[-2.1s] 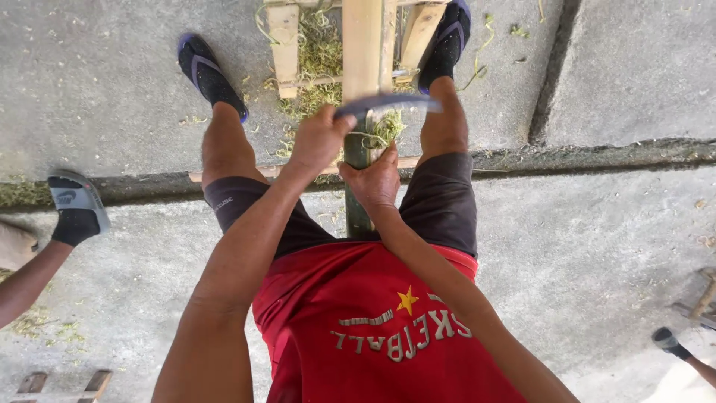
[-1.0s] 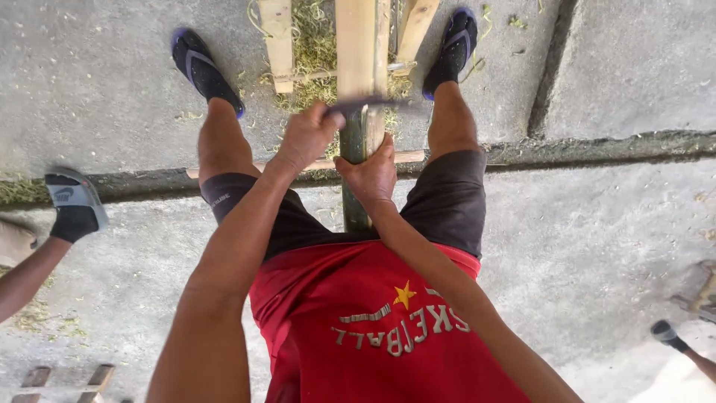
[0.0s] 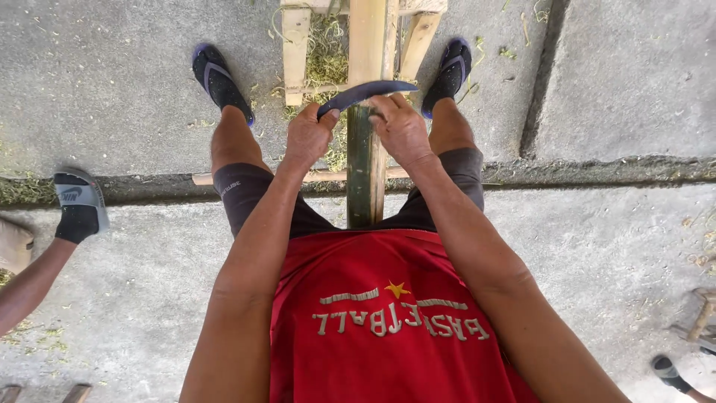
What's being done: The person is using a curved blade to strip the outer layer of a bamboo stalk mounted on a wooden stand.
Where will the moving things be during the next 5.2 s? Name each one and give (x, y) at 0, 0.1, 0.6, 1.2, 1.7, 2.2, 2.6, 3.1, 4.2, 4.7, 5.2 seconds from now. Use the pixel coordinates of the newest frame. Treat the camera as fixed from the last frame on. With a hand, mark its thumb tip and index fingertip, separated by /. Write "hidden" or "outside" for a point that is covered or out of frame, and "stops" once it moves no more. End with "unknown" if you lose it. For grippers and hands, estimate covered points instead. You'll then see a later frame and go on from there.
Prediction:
curved dark blade knife: (358, 93) (355, 110) (350, 105) (353, 115) (354, 106) (354, 99) (350, 107) (358, 125) (358, 142) (358, 129) (354, 109)
left hand: (337, 110)/(335, 120) (340, 122)/(336, 132) (327, 124)/(322, 135) (330, 123)/(318, 123) (331, 126)/(317, 124) (333, 121)/(320, 126) (328, 109)/(318, 123) (332, 138)/(337, 125) (315, 99)/(308, 97) (310, 74)/(306, 78) (311, 71)/(305, 67)
right hand: (373, 118)/(373, 101) (378, 115)/(379, 112) (435, 52)/(460, 62) (400, 91)/(399, 93) (395, 96)/(399, 97) (392, 100)/(398, 97) (391, 103)/(397, 102) (400, 90)/(402, 93) (419, 102)/(417, 93) (416, 121)/(412, 116) (413, 90)/(409, 82)

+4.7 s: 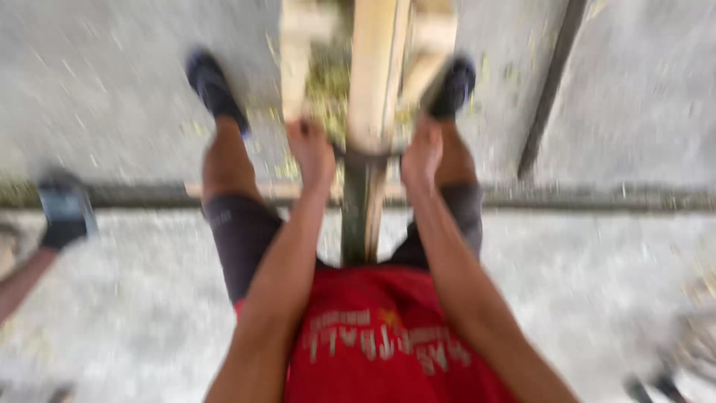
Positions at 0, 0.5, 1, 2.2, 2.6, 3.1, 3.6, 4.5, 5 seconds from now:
curved dark blade knife: (360, 158) (358, 141) (363, 156) (357, 162) (362, 162) (366, 159) (364, 164) (358, 143) (354, 162)
left hand: (316, 105)/(312, 110) (317, 103)/(312, 99) (324, 136)/(322, 133) (321, 114)/(320, 113) (322, 144)/(320, 142) (327, 141)/(322, 133) (324, 124)/(320, 123) (316, 148)/(312, 146) (309, 129)/(306, 131)
right hand: (419, 150)/(415, 145) (417, 124)/(414, 115) (427, 123)/(423, 116) (418, 135)/(417, 125) (423, 142)/(421, 134) (429, 128)/(424, 121) (425, 129)/(419, 122) (405, 134)/(401, 126) (411, 148)/(404, 141)

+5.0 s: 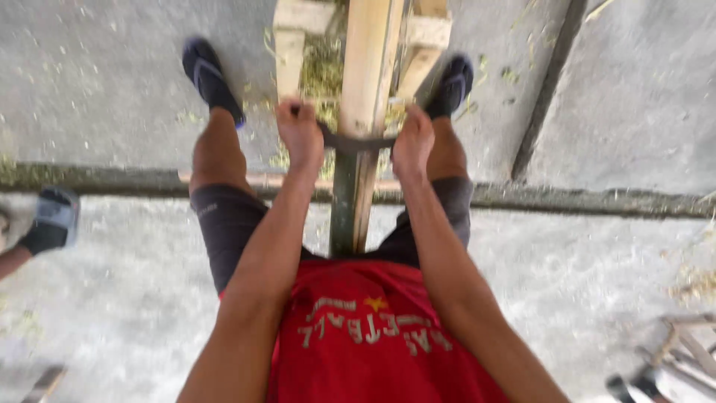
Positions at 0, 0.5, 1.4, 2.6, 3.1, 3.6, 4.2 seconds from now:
curved dark blade knife: (354, 144) (354, 145) (367, 102) (365, 123) (365, 129) (360, 137) (368, 116)
left hand: (309, 108)/(306, 110) (326, 117)/(323, 114) (358, 104)/(341, 105) (354, 117)/(336, 124) (352, 124)/(334, 126) (345, 129)/(336, 133) (353, 131)/(334, 142)
right hand: (412, 133)/(406, 125) (411, 130)/(412, 118) (406, 80)/(410, 98) (402, 99)/(409, 112) (402, 98)/(410, 115) (399, 103)/(406, 112) (403, 112)/(407, 128)

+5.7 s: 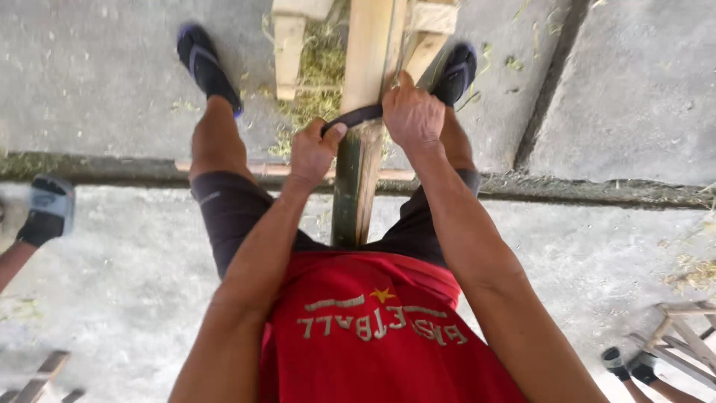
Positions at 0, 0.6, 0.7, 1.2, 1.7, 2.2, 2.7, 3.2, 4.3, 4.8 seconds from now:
curved dark blade knife: (354, 118) (353, 137) (354, 133) (360, 135) (360, 136) (360, 139) (357, 137) (361, 138) (363, 153) (367, 150)
left hand: (343, 135)/(327, 149) (327, 121)/(288, 109) (325, 112)/(280, 111) (326, 115)/(304, 109) (321, 101)/(309, 101) (321, 102)/(306, 94) (320, 97)/(306, 92) (325, 97)/(311, 89) (330, 94)/(320, 88) (341, 74)/(332, 63)
right hand: (396, 99)/(404, 99) (409, 111)/(411, 80) (407, 111)/(410, 80) (422, 106)/(426, 93) (421, 121)/(421, 113) (419, 125)/(419, 113) (416, 123)/(416, 113) (424, 123)/(417, 114) (427, 127)/(429, 117) (428, 128)/(428, 115)

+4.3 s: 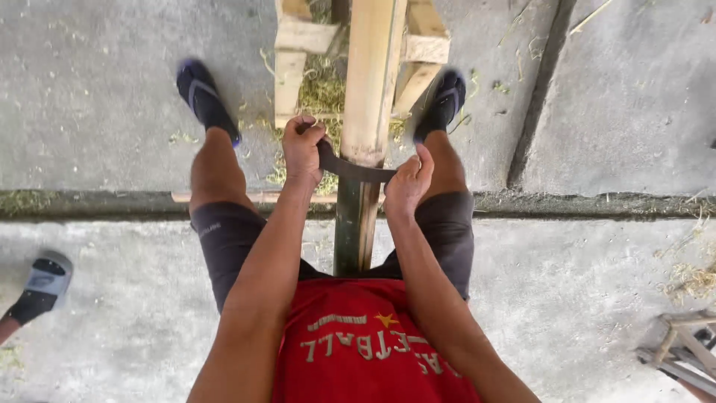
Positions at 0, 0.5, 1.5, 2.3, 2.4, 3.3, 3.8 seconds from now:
curved dark blade knife: (354, 171) (358, 169) (361, 152) (361, 153) (358, 165) (359, 147) (357, 150)
left hand: (321, 114)/(311, 108) (332, 96)/(323, 85) (344, 95)/(339, 84) (337, 114)/(327, 113) (331, 110)/(320, 108) (330, 103)/(321, 99) (328, 109)/(317, 111)
right hand: (417, 147)/(418, 136) (417, 147)/(418, 135) (410, 158)/(409, 147) (417, 139)/(432, 126) (418, 140)/(429, 128) (424, 132)/(430, 122) (422, 127)/(427, 118)

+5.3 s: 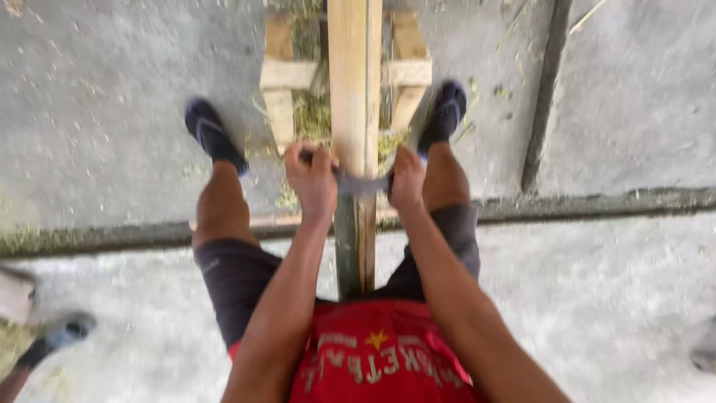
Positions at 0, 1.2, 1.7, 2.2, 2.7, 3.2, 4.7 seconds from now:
curved dark blade knife: (358, 186) (240, 227) (245, 231) (250, 230) (248, 229) (247, 222) (281, 174)
left hand: (322, 131)/(314, 131) (178, 224)/(169, 229) (180, 218)/(172, 225) (187, 216)/(176, 222) (186, 219)/(176, 224) (180, 213)/(174, 214) (215, 168)/(215, 158)
right hand: (399, 152)/(398, 141) (353, 126)/(357, 115) (354, 182)/(369, 165) (327, 190)/(342, 142) (332, 168)/(314, 136) (329, 205)/(323, 171) (480, 217)/(480, 207)

